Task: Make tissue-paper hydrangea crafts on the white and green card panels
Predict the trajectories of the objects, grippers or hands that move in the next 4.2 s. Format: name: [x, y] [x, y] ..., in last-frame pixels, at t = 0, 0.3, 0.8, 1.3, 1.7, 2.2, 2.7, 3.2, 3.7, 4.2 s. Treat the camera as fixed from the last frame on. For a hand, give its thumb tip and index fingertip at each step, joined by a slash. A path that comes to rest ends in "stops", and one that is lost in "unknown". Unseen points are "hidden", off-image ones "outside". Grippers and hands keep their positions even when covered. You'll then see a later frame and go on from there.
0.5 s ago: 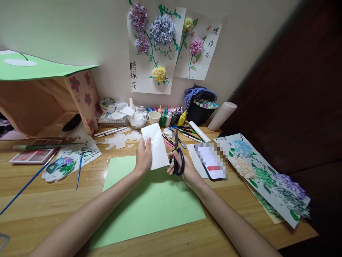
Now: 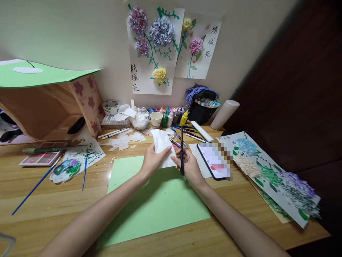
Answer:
black-handled scissors: [182, 156] [181, 156] [176, 164] stops
white tissue paper: [163, 147] [160, 143] [158, 127] [160, 128] [161, 129] [161, 129] [162, 129] [163, 130] [165, 130] [168, 133]
left hand: [171, 146]/[167, 144] [163, 139]/[162, 141] [154, 120]/[155, 127] [160, 125]/[161, 130] [161, 126]/[162, 131] [161, 126]/[162, 132] [160, 125]/[161, 131] [161, 125]/[162, 131] [164, 127]/[165, 132] [165, 128]/[167, 136]
right hand: [170, 158]/[177, 154] [176, 151]/[175, 156] [182, 151]/[167, 168] [180, 153]/[168, 170] [181, 153]/[169, 170] [181, 155]/[169, 169] [178, 156]/[170, 168] [175, 157]/[170, 169] [173, 157]/[170, 166] [177, 156]/[171, 166]

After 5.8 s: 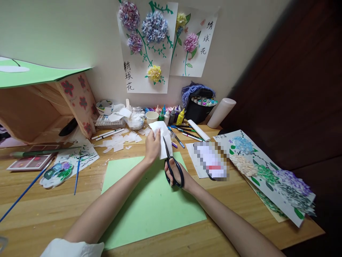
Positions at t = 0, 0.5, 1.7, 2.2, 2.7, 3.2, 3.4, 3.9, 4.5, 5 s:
black-handled scissors: [172, 163] [172, 162] [175, 159] [173, 164] [175, 161] [176, 160] [175, 160] [176, 160] stops
white tissue paper: [163, 138] [163, 139] [167, 141] [161, 142] [166, 147] [169, 148] [168, 148] [170, 149] [171, 152] [172, 153]
left hand: [159, 130]/[161, 131] [160, 130]/[163, 136] [165, 133]/[166, 139] [156, 126]/[157, 130] [163, 130]/[162, 138] [165, 131]/[165, 139] [164, 130]/[165, 139] [166, 131]/[166, 141] [169, 133]/[170, 144] [171, 134]/[169, 145]
right hand: [169, 157]/[165, 169] [170, 157]/[165, 168] [172, 155]/[170, 165] [173, 156]/[166, 171] [176, 154]/[168, 171] [174, 155]/[170, 167] [171, 156]/[169, 165] [173, 156]/[170, 166] [173, 155]/[169, 164] [173, 155]/[170, 163]

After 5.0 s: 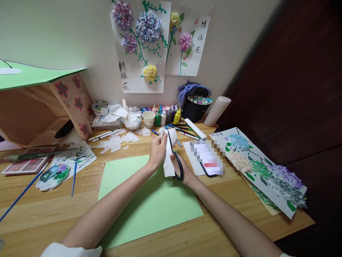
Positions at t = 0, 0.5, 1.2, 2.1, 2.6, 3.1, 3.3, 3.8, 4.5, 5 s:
black-handled scissors: [175, 157] [176, 156] [188, 146] [166, 168] stops
white tissue paper: [169, 152] [170, 156] [164, 161] [156, 136] [159, 141] [159, 141] [158, 141] [158, 141] [156, 143] [154, 145]
left hand: [167, 134]/[166, 144] [169, 134]/[169, 145] [183, 149]/[176, 158] [154, 139]/[146, 147] [158, 141]/[149, 151] [160, 141]/[148, 151] [160, 140]/[148, 149] [161, 138]/[148, 148] [160, 140]/[147, 151] [160, 143]/[146, 153]
right hand: [169, 154]/[167, 162] [170, 152]/[169, 161] [180, 144]/[179, 146] [169, 162]/[159, 173] [168, 162]/[161, 174] [167, 162]/[161, 174] [164, 164]/[162, 173] [164, 166]/[162, 173] stops

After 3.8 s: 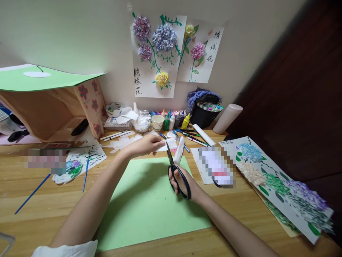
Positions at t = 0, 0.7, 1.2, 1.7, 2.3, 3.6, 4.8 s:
black-handled scissors: [175, 172] [175, 172] [174, 173] [180, 166] [181, 167] [176, 172] [176, 173]
white tissue paper: [168, 145] [166, 147] [164, 148] [169, 156] [166, 139] [167, 146] [167, 148]
left hand: [172, 142]/[158, 151] [170, 144]/[157, 154] [171, 147]/[156, 155] [176, 154]/[163, 162] [165, 142]/[154, 146] [173, 144]/[159, 149] [174, 144]/[161, 151]
right hand: [174, 170]/[170, 177] [172, 170]/[170, 177] [172, 171]/[170, 178] [173, 162]/[170, 168] [185, 157]/[171, 170] [177, 169]/[169, 177] [180, 171]/[168, 179]

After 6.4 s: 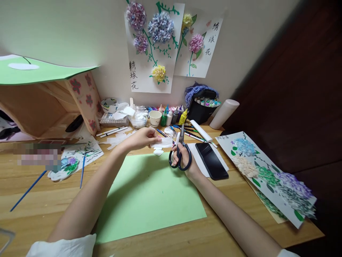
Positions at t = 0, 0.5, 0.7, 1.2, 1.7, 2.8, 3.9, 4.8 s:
black-handled scissors: [181, 148] [167, 161] [168, 163] [170, 161] [170, 161] [169, 162] [170, 162] [176, 154]
white tissue paper: [164, 143] [155, 133] [156, 131] [159, 138] [159, 138] [158, 137] [159, 142] [165, 150]
left hand: [164, 140]/[157, 143] [154, 131]/[148, 136] [155, 131]/[149, 135] [160, 135]/[154, 138] [160, 134]/[154, 138] [162, 134]/[154, 138] [164, 139]/[156, 142] [170, 149]/[161, 153]
right hand: [178, 143]/[173, 151] [173, 154]/[161, 167] [173, 155]/[161, 170] [175, 155]/[162, 168] [175, 155]/[163, 168] [168, 158]/[163, 167] [171, 160]/[165, 168] [168, 153]/[169, 164]

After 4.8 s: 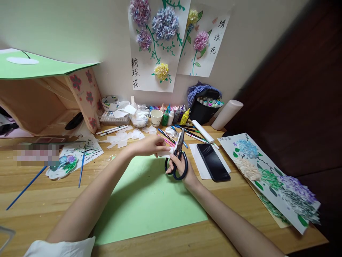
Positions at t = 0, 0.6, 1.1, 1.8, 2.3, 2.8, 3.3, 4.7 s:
black-handled scissors: [178, 155] [171, 165] [170, 165] [170, 165] [171, 164] [170, 165] [170, 165] [196, 147]
white tissue paper: [166, 151] [160, 130] [162, 137] [161, 138] [163, 141] [162, 141] [161, 143] [170, 130]
left hand: [171, 150]/[162, 153] [159, 131]/[153, 137] [166, 137]/[158, 142] [166, 134]/[158, 142] [168, 138]/[161, 146] [168, 140]/[160, 146] [165, 141]/[159, 147] [172, 130]/[165, 133]
right hand: [169, 153]/[170, 164] [177, 158]/[164, 170] [173, 159]/[164, 170] [167, 162]/[165, 169] [172, 160]/[164, 170] [171, 161]/[164, 170] [172, 164]/[164, 171] [206, 139]/[187, 151]

